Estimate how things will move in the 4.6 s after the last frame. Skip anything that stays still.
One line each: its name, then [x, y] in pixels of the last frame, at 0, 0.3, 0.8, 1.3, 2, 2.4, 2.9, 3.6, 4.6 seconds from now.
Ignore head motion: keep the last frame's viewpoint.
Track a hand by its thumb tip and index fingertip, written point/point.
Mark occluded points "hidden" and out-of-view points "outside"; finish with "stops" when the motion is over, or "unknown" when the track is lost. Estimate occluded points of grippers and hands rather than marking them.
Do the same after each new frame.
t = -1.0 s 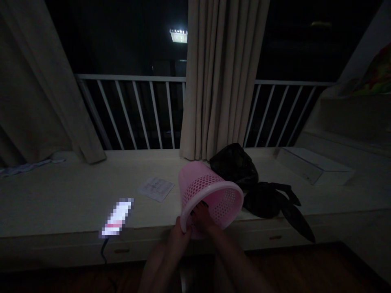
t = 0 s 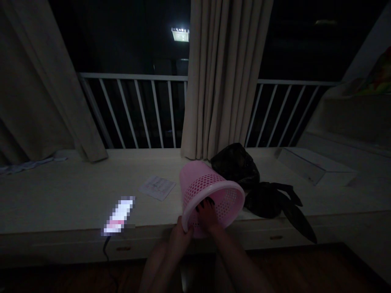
left hand: [189, 227]/[188, 218] [189, 225]/[189, 218] [188, 220]/[180, 212] [185, 224]/[183, 215] [188, 223]/[187, 217] [190, 224]/[189, 217] stops
right hand: [199, 213]/[197, 203] [193, 212]/[190, 206] [197, 211]/[195, 206] [200, 210]/[199, 203] [197, 212]/[195, 204] [199, 207]/[198, 200] [191, 210]/[190, 204] [198, 209]/[199, 203] [191, 210]/[188, 207]

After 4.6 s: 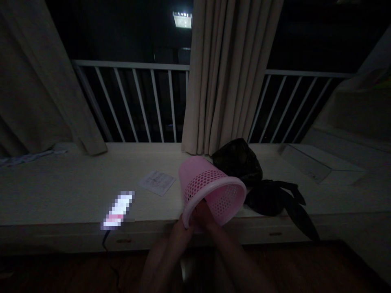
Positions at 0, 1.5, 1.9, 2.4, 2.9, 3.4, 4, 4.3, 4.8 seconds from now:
right hand: [191, 206]/[187, 203] [194, 207]/[191, 202] [198, 207]/[195, 200] [198, 208]/[195, 199] [197, 209]/[192, 200] [198, 207]/[196, 198] [198, 208]/[194, 200] [193, 207]/[190, 200] [196, 205]/[195, 199]

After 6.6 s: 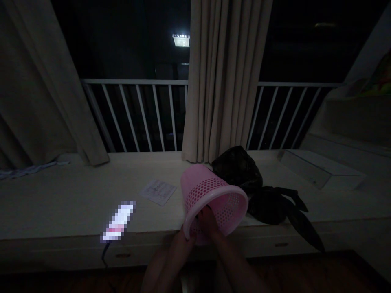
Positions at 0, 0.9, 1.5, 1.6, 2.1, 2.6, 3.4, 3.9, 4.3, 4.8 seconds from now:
right hand: [199, 209]/[196, 209] [200, 215]/[196, 211] [200, 214]/[197, 211] [200, 215]/[197, 211] [198, 216]/[197, 212] [201, 215]/[197, 211] [198, 218]/[195, 213] stops

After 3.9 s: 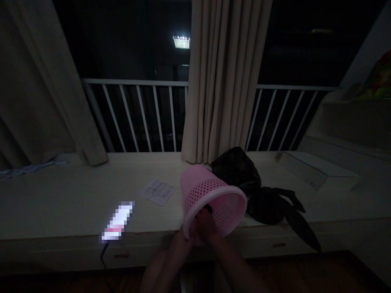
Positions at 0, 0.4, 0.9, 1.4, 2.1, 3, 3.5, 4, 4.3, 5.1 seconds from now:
left hand: [193, 231]/[193, 223] [193, 231]/[192, 224] [193, 231]/[193, 223] [193, 231]/[192, 224] [192, 232]/[191, 225] [193, 233]/[192, 225] [193, 231]/[192, 225] [192, 232]/[193, 226] [192, 233]/[193, 227] [183, 230]/[180, 220]

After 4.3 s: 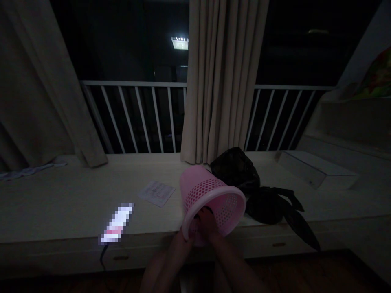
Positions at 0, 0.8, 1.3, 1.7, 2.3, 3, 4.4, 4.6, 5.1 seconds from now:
left hand: [192, 233]/[192, 227] [182, 231]/[180, 221] [183, 229]/[183, 224] [183, 232]/[185, 225] [188, 232]/[187, 226] [194, 232]/[190, 227] stops

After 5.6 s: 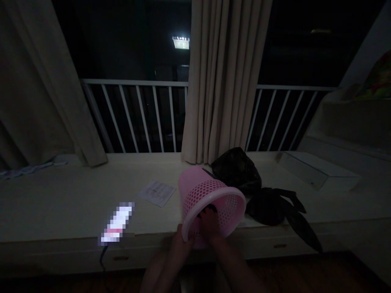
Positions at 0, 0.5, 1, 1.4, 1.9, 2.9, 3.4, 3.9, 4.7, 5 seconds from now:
dark cleaning cloth: [209, 209] [204, 212] [205, 211] [209, 211] [203, 213] [209, 210] [202, 215] [198, 218] [206, 210] [207, 210]
right hand: [202, 218]/[199, 214] [196, 222]/[192, 216] [199, 219]/[194, 215] [204, 216]/[201, 212] [196, 223]/[191, 215] [200, 217]/[197, 211] [203, 216]/[198, 212] [196, 222]/[192, 217] [199, 218]/[196, 215] [201, 220]/[196, 215]

